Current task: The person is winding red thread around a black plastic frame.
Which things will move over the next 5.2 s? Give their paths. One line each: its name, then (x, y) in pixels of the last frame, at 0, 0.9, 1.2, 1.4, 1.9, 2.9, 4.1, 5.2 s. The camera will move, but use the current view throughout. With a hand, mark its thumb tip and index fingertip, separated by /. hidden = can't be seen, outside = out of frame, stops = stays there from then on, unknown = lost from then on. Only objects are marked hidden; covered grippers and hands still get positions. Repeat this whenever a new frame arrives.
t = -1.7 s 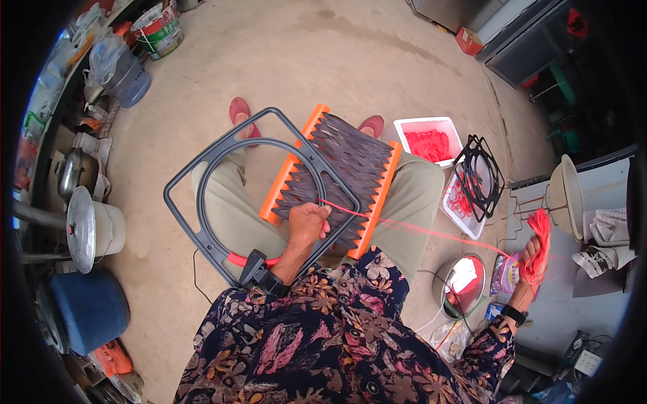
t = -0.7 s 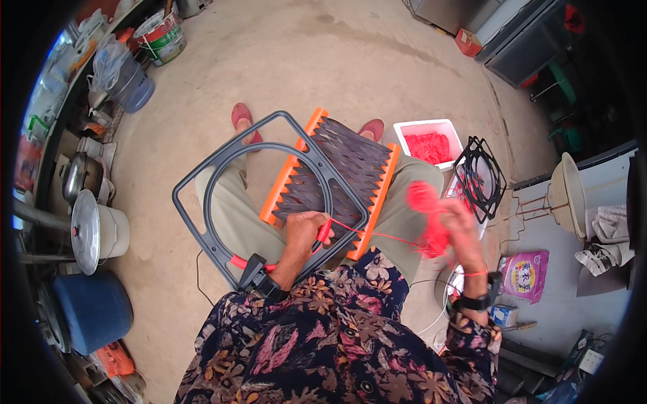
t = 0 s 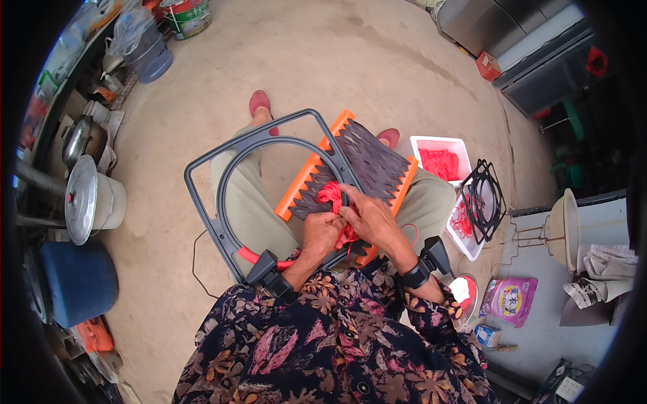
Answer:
bundle of red thread: (336, 205) (516, 289) (509, 298) (481, 247) (342, 199) (377, 178) (431, 243) (346, 213)
left hand: (342, 219)/(347, 228) (337, 211)/(333, 211) (342, 215)/(342, 219) (340, 215)/(342, 221) (345, 218)/(344, 223) (343, 213)/(337, 215) (336, 219)/(339, 221) (350, 222)/(349, 232)
right hand: (346, 208)/(347, 184) (529, 280)/(523, 277) (515, 289)/(512, 287) (485, 251)/(486, 240) (358, 210)/(352, 192) (388, 168)/(376, 167) (438, 247)/(436, 230) (352, 197)/(356, 190)

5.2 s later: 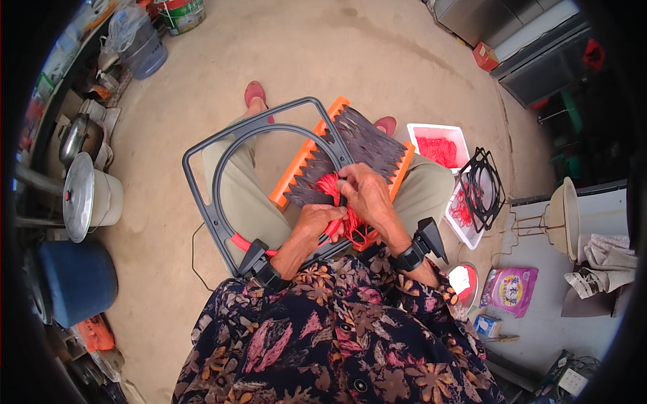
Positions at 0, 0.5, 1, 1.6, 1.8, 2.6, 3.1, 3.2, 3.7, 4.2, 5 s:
bundle of red thread: (339, 200) (334, 191) (486, 170) (379, 234) (370, 228) (352, 217) (354, 216) (355, 215) (375, 186) (431, 217) (409, 252)
left hand: (344, 209)/(343, 219) (351, 222)/(349, 231) (343, 203)/(346, 218) (335, 210)/(340, 217) (337, 209)/(341, 216) (338, 221)/(345, 221) (336, 216)/(342, 219) (336, 216)/(341, 218) (335, 214)/(337, 216) (333, 213)/(338, 217) (344, 216)/(340, 218)
right hand: (343, 183)/(348, 176) (333, 205)/(347, 195) (497, 150)/(489, 152) (371, 229)/(367, 227) (359, 224)/(355, 222) (356, 226)/(360, 217) (356, 222)/(358, 212) (355, 221)/(357, 211) (373, 192)/(376, 183) (417, 224)/(418, 226) (402, 261)/(398, 258)

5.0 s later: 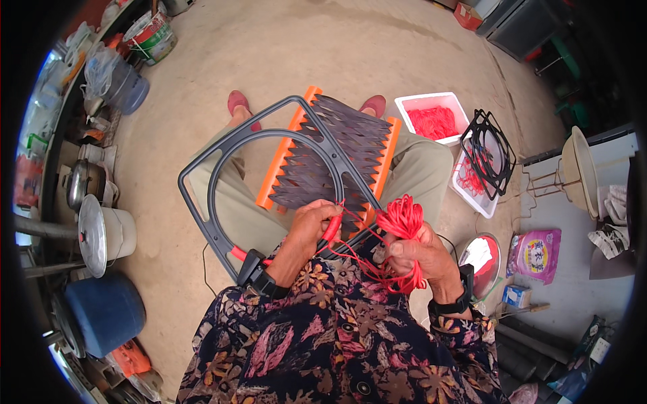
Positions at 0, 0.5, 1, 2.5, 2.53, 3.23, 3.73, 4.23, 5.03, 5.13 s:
black plastic frame with inner ring: (277, 194) (277, 195) (274, 196) (275, 201) (275, 200) (273, 200) (272, 199) (267, 197) (265, 185) (271, 185)
bundle of red thread: (403, 239) (406, 231) (354, 210) (413, 221) (413, 221) (415, 229) (416, 230) (405, 206) (331, 191) (327, 190)
left hand: (338, 208)/(335, 211) (338, 211)/(335, 215) (338, 215)/(334, 215) (332, 212)/(340, 220) (332, 212)/(340, 220) (331, 220)/(336, 226) (337, 216)/(338, 223) (336, 204)/(333, 213) (339, 206)/(332, 210) (342, 207)/(334, 212)
right hand: (396, 252)/(393, 248) (397, 237)/(396, 229) (351, 212)/(352, 214) (403, 222)/(404, 221) (405, 222)/(406, 222) (404, 228)/(405, 231) (408, 230)/(413, 234) (408, 208)/(404, 191) (352, 197)/(349, 180) (351, 201)/(347, 177)

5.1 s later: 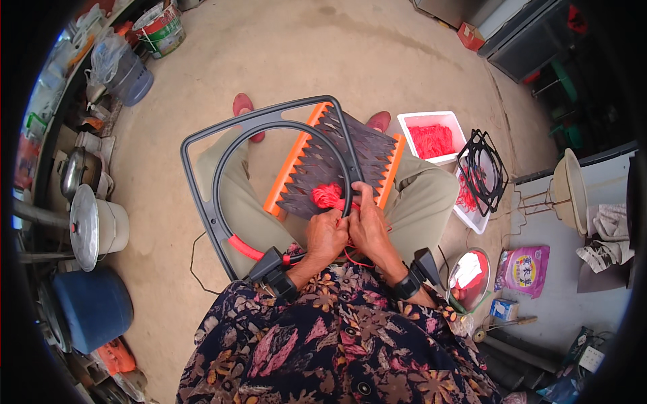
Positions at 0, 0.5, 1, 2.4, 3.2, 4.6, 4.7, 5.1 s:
black plastic frame with inner ring: (279, 191) (282, 201) (279, 197) (278, 200) (280, 204) (275, 199) stops
bundle of red thread: (334, 200) (327, 193) (483, 186) (363, 215) (332, 207) (462, 216) (435, 211) (358, 210)
left hand: (347, 218)/(339, 222) (346, 222)/(340, 226) (345, 215)/(340, 226) (341, 221)/(341, 225) (348, 225)/(347, 230) (333, 211)/(334, 215) (336, 212)/(335, 217) (346, 219)/(342, 225)
right hand: (355, 212)/(353, 189) (333, 203)/(340, 189) (492, 159)/(478, 167) (372, 225)/(379, 215) (346, 210)/(347, 198) (474, 210)/(469, 202) (447, 212)/(439, 198) (365, 223)/(366, 215)

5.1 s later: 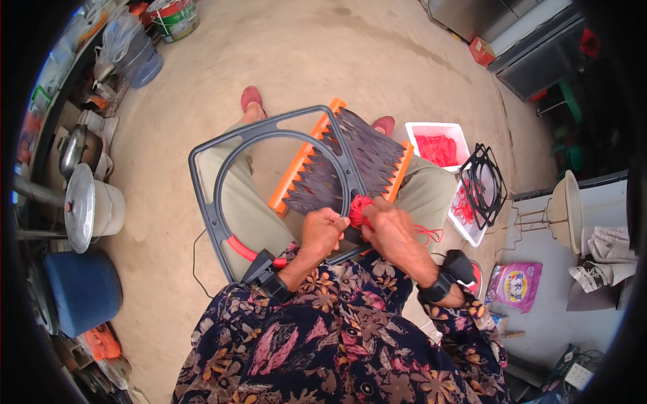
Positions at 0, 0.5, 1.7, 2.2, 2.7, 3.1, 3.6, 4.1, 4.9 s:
bundle of red thread: (362, 212) (332, 193) (507, 247) (413, 213) (333, 204) (330, 190) (319, 187) (515, 225) (358, 220)
left hand: (349, 220)/(344, 226) (348, 214)/(344, 222) (345, 214)/(342, 218) (343, 215)/(341, 221) (342, 213)/(339, 220) (344, 211)/(340, 218) (347, 220)/(345, 229) (335, 210)/(334, 213) (345, 217)/(342, 222)
right hand: (368, 225)/(370, 217) (354, 219)/(348, 188) (514, 237)/(506, 238) (413, 217)/(411, 208) (351, 213)/(353, 203) (347, 211)/(345, 187) (326, 198)/(333, 186) (522, 216)/(513, 211) (365, 226)/(370, 217)

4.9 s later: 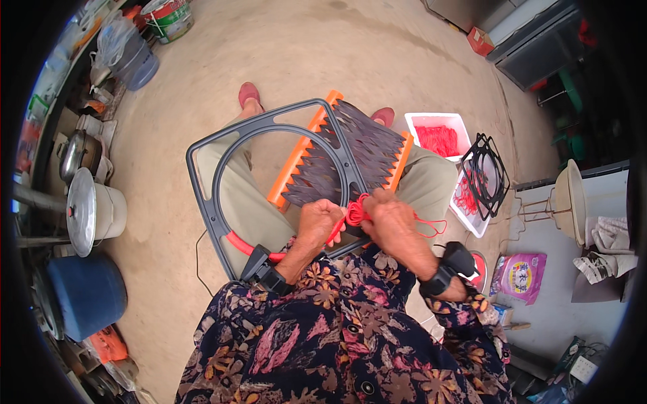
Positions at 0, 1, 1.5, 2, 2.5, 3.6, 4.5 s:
bundle of red thread: (359, 212) (332, 195) (447, 184) (454, 207) (356, 209) (316, 161) (480, 208)
left hand: (345, 209)/(342, 215) (350, 216)/(350, 225) (337, 208)/(333, 212) (338, 202)/(340, 209) (343, 207)/(340, 215) (344, 207)/(341, 213) (337, 200)/(336, 206)
right hand: (366, 219)/(370, 209) (338, 200)/(344, 183) (450, 171)/(437, 170) (455, 205)/(452, 199) (364, 220)/(372, 207) (327, 170)/(328, 157) (497, 210)/(488, 202)

